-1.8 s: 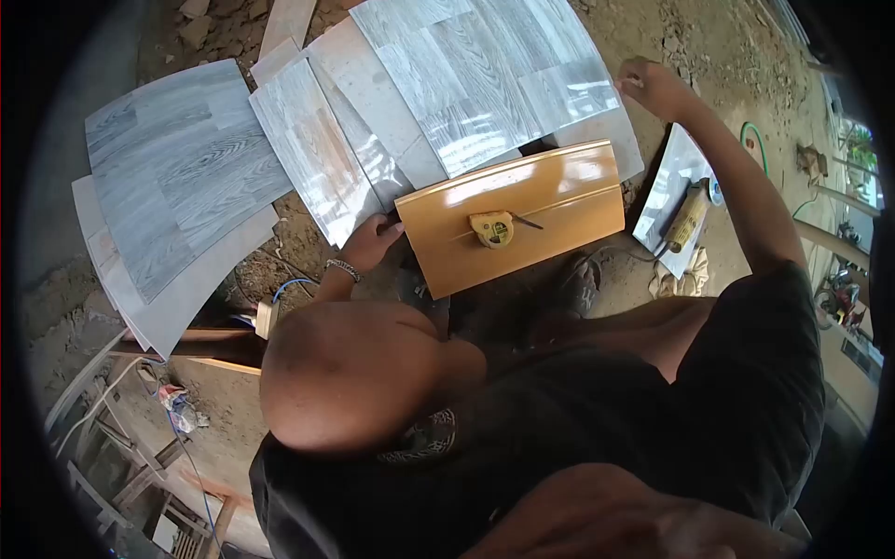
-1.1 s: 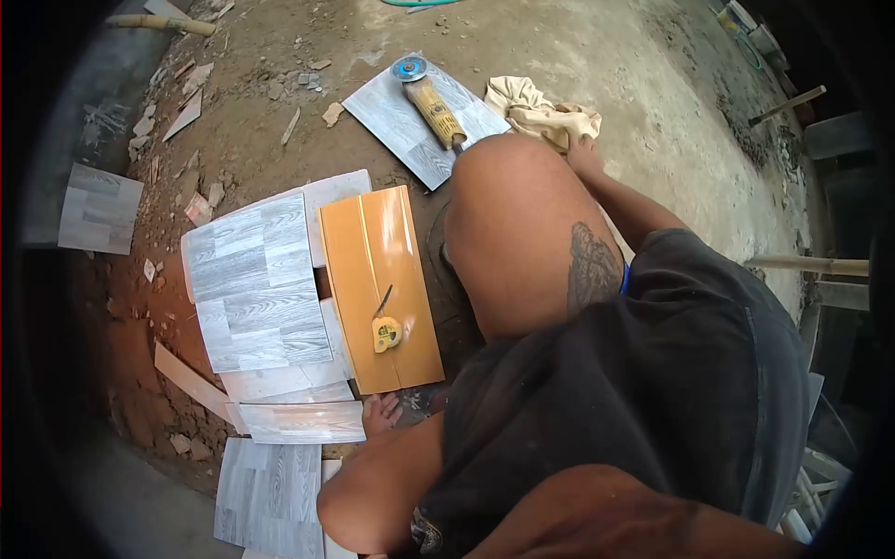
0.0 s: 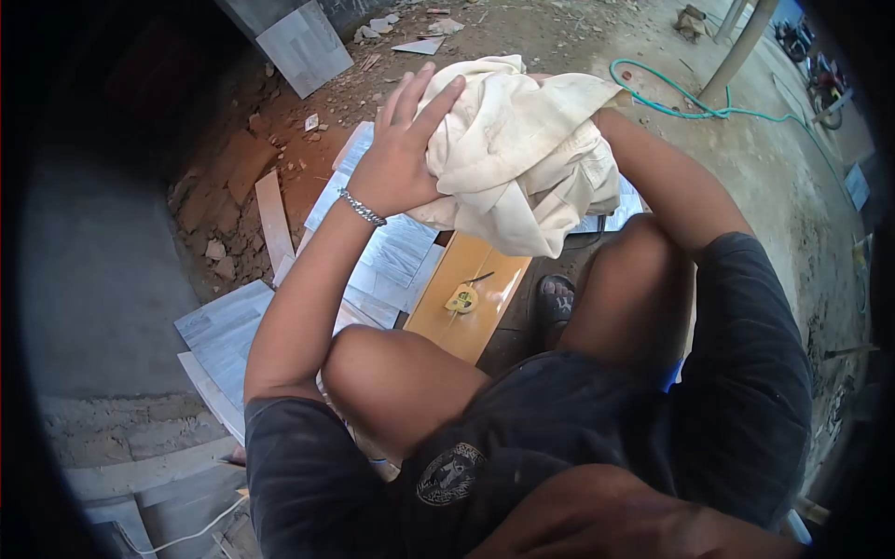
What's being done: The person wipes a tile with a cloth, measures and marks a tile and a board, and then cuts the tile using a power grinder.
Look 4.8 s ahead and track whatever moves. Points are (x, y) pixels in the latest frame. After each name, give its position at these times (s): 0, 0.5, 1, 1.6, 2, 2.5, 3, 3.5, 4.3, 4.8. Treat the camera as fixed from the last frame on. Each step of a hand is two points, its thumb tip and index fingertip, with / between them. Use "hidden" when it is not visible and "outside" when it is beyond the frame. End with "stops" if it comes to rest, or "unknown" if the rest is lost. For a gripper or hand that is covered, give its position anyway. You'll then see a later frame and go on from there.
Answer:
beige cloth: (515, 151) (375, 220) (381, 228) (397, 246) (370, 222) (333, 216) (343, 171) (365, 203) (387, 229) (357, 151)
left hand: (467, 159)/(459, 82) (360, 190)/(332, 188) (402, 283)/(388, 266) (372, 332)/(362, 316) (383, 343)/(374, 327) (395, 280)/(385, 258) (410, 281)/(391, 265) (396, 277)/(383, 260) (396, 269)/(378, 241) (398, 299)/(382, 272)
right hand: (509, 88)/(488, 105) (384, 188)/(368, 201) (387, 249)/(384, 221) (411, 262)/(400, 248) (367, 245)/(361, 229) (322, 241)/(317, 231) (326, 172)/(330, 164) (357, 209)/(363, 193) (418, 269)/(394, 233) (350, 144)/(359, 125)

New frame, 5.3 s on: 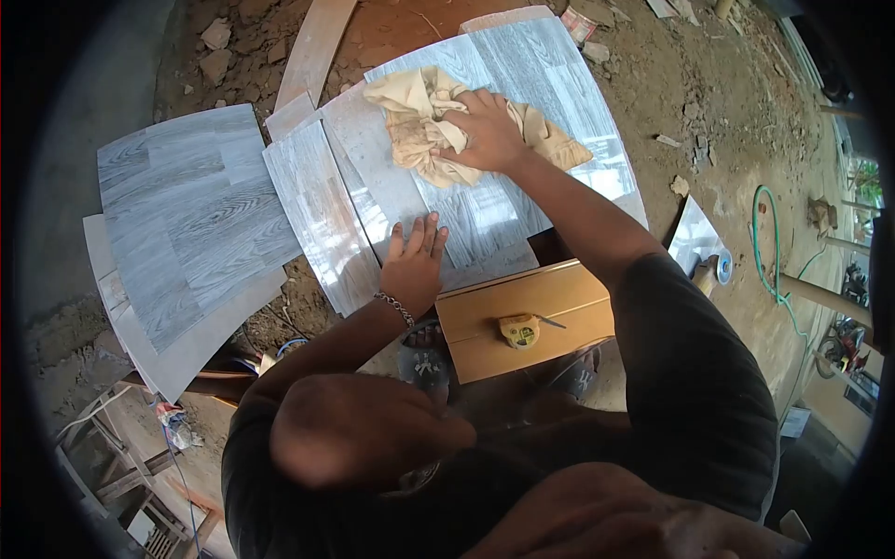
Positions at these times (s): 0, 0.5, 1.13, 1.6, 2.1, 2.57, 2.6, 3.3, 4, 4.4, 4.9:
beige cloth: (447, 126) (544, 55) (578, 173) (503, 148) (524, 80) (570, 104) (575, 109) (588, 178) (498, 150) (537, 109) (500, 189)
left hand: (440, 282)/(441, 232) (446, 280)/(442, 229) (426, 266)/(439, 230) (438, 251)/(440, 226) (444, 255)/(441, 227) (446, 264)/(441, 230) (446, 264)/(441, 230) (424, 278)/(435, 232) stops
right hand: (437, 152)/(445, 117) (537, 37)/(563, 23) (558, 188)/(589, 179) (472, 166)/(502, 146) (501, 48)/(530, 24) (548, 25)/(563, 25) (548, 25)/(563, 25) (581, 167)/(612, 170) (508, 132)/(521, 116) (522, 86)/(541, 64) (498, 226)/(508, 179)

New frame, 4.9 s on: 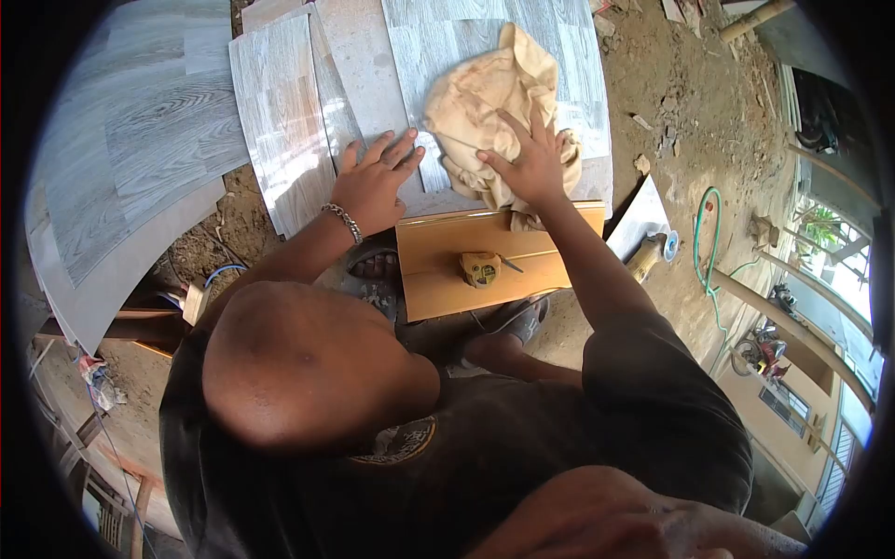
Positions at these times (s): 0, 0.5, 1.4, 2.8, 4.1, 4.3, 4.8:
beige cloth: (492, 119) (547, 68) (446, 156) (544, 81) (502, 73) (525, 100) (563, 142)
left hand: (393, 201)/(417, 153) (392, 200)/(420, 152) (351, 164)/(343, 132) (412, 220)/(436, 182) (420, 223)/(433, 182) (423, 225)/(439, 183) (513, 200)/(534, 145)
right hand: (482, 156)/(503, 111) (520, 43)/(571, 35) (440, 193)/(421, 164) (578, 47)/(592, 43) (517, 4)/outside (548, 54)/(566, 51) (616, 129)/(573, 116)

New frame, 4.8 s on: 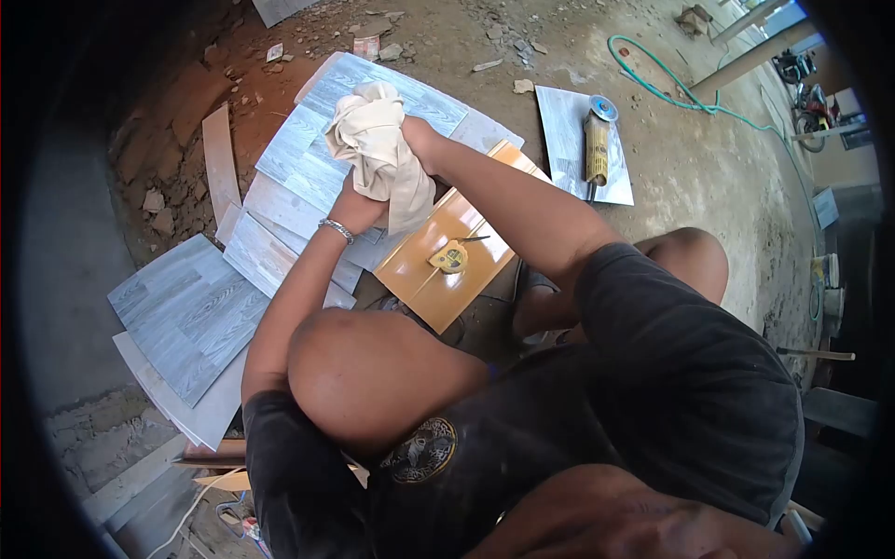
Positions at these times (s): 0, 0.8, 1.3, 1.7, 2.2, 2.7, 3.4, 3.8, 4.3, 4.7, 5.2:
beige cloth: (380, 147) (738, 181) (676, 278) hidden hidden hidden hidden hidden hidden (600, 257) (600, 257)
grey wood-grain tile: (350, 129) (350, 129) (350, 129) (358, 144) (363, 148) (363, 147) (337, 177) (344, 179) (340, 171) (353, 198) (353, 198)
left hand: (392, 201)/(378, 164) (507, 177)/(537, 113) (377, 177)/(359, 146) (326, 196)/(312, 187) (310, 197)/(313, 208) (302, 178)/(309, 189) (278, 221)/(284, 237) (296, 230)/(300, 248) (342, 169)/(318, 146) (317, 116)/(291, 113) (399, 182)/(402, 182)
right hand: (386, 110)/(372, 130) (746, 164)/(731, 157) (669, 239)/(664, 246) (665, 129)/(664, 148) (579, 179)/(580, 173) (574, 183)/(577, 177) (578, 194)/(582, 186) (569, 193)/(573, 187) (572, 191)/(573, 182) (567, 184)/(568, 180) (547, 200)/(546, 197)

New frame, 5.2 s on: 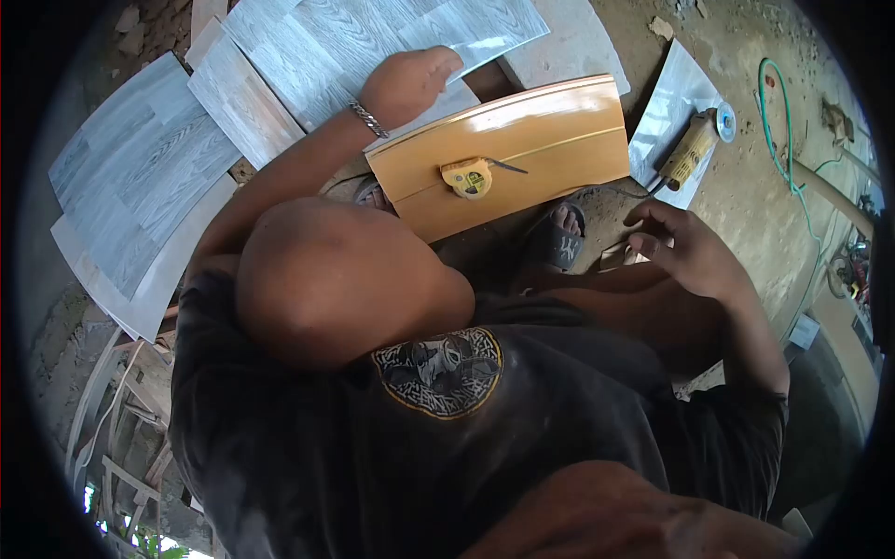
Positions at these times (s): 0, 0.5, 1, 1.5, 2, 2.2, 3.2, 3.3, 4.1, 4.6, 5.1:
yellow tape measure: (467, 177) (447, 173) (502, 36) (558, 18) (543, 17) (543, 16) (525, 24) (525, 24) (509, 21) (537, 17) (531, 11)
black marker pen: hidden hidden hidden hidden hidden hidden (411, 146) (397, 157) (550, 23) (512, 26) (559, 3)
small white pen cap: hidden hidden hidden hidden hidden hidden (381, 178) (368, 189) (279, 146) (299, 141) (296, 140)
left hand: (453, 68)/(458, 66) (415, 175)/(409, 160) (335, 145)/(333, 150) (338, 141)/(340, 152) (340, 143)/(340, 156) (338, 148)/(338, 159) (380, 305)/(380, 297) (378, 292)/(376, 287) (290, 149)/(288, 158) (328, 138)/(319, 140) (326, 134)/(311, 145)
right hand: (633, 244)/(632, 227) (464, 188)/(446, 147) (521, 48)/(491, 16) (589, 32)/outside (783, 460)/(768, 453) (556, 385)/(573, 391) (386, 164)/(398, 170) (374, 178)/(385, 185) (514, 6)/outside (485, 36)/(485, 36) (533, 25)/outside

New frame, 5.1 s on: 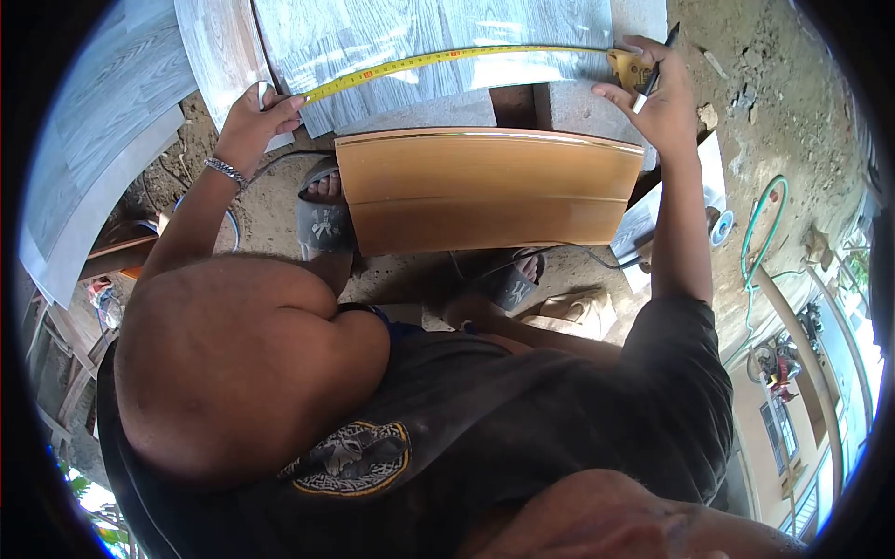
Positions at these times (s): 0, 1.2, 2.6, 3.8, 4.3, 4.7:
yellow tape measure: (632, 70) (645, 74) (646, 75) (643, 68) (648, 25) (554, 28)
black marker pen: (656, 70) (597, 68) (587, 73) (660, 85) (670, 48) (576, 49)
small white pen cap: (262, 94) (260, 93) (262, 93) (265, 93) (248, 69) (249, 68)
left hand: (300, 96)/(277, 103) (299, 101)/(282, 99) (296, 103)/(274, 102) (300, 102)/(294, 86) (285, 73)/(261, 76) (286, 70)/(257, 76)
right hand: (610, 73)/(638, 51) (552, 64)/(557, 58) (549, 64)/(560, 67) (636, 92)/(656, 70) (645, 60)/(665, 32) (546, 55)/(571, 27)

